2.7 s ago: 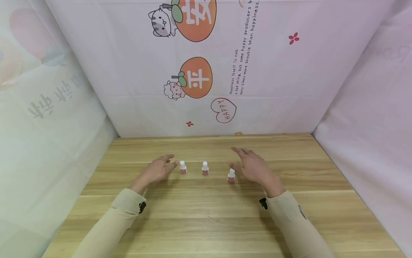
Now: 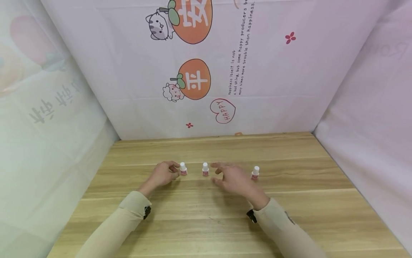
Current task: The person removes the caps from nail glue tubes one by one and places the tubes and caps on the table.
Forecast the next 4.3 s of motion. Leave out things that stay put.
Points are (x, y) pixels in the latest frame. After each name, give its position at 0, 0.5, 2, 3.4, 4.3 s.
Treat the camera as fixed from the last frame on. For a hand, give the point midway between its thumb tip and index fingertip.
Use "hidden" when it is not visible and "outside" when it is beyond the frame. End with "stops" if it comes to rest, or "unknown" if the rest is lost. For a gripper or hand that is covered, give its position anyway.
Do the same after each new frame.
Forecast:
small pink nail glue bottle with white cap: (183, 169) (184, 169) (186, 170) (192, 176) (194, 177)
left hand: (184, 171) (185, 172) (189, 174) (194, 180) (196, 183)
right hand: (215, 173) (215, 175) (215, 177) (213, 174) (206, 174)

